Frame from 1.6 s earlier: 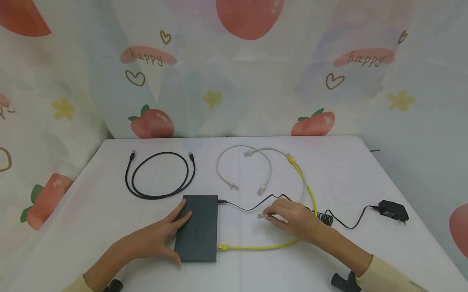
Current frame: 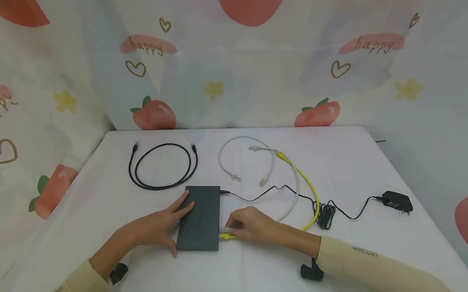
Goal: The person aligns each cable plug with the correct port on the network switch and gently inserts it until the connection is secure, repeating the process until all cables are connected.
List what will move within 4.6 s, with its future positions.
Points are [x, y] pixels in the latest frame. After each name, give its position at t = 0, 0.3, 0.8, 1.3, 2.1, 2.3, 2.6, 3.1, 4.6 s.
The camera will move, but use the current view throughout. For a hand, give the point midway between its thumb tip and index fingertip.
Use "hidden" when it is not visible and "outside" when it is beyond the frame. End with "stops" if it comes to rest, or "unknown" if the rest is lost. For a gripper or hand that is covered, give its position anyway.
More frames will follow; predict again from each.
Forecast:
white Ethernet cable: [298, 188] [298, 187] [300, 191] [298, 191] [295, 189] [285, 195] stops
right hand: [237, 231] [236, 231] [234, 232] [234, 233] [231, 232] [234, 217] [267, 171] [274, 181] [253, 160]

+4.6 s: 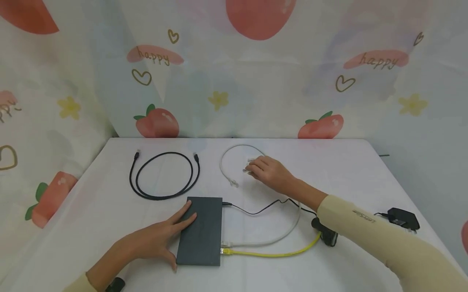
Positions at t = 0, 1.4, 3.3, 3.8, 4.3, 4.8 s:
white Ethernet cable: [242, 145] [232, 144] [270, 145] [268, 157] [263, 141] [257, 156]
right hand: [257, 171] [254, 126] [336, 93] [331, 108] [338, 94] [331, 112]

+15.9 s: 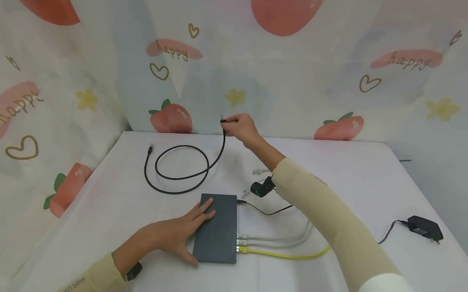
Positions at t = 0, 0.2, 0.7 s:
black Ethernet cable: [181, 168] [185, 166] [202, 155]
right hand: [232, 123] [241, 118] [274, 104]

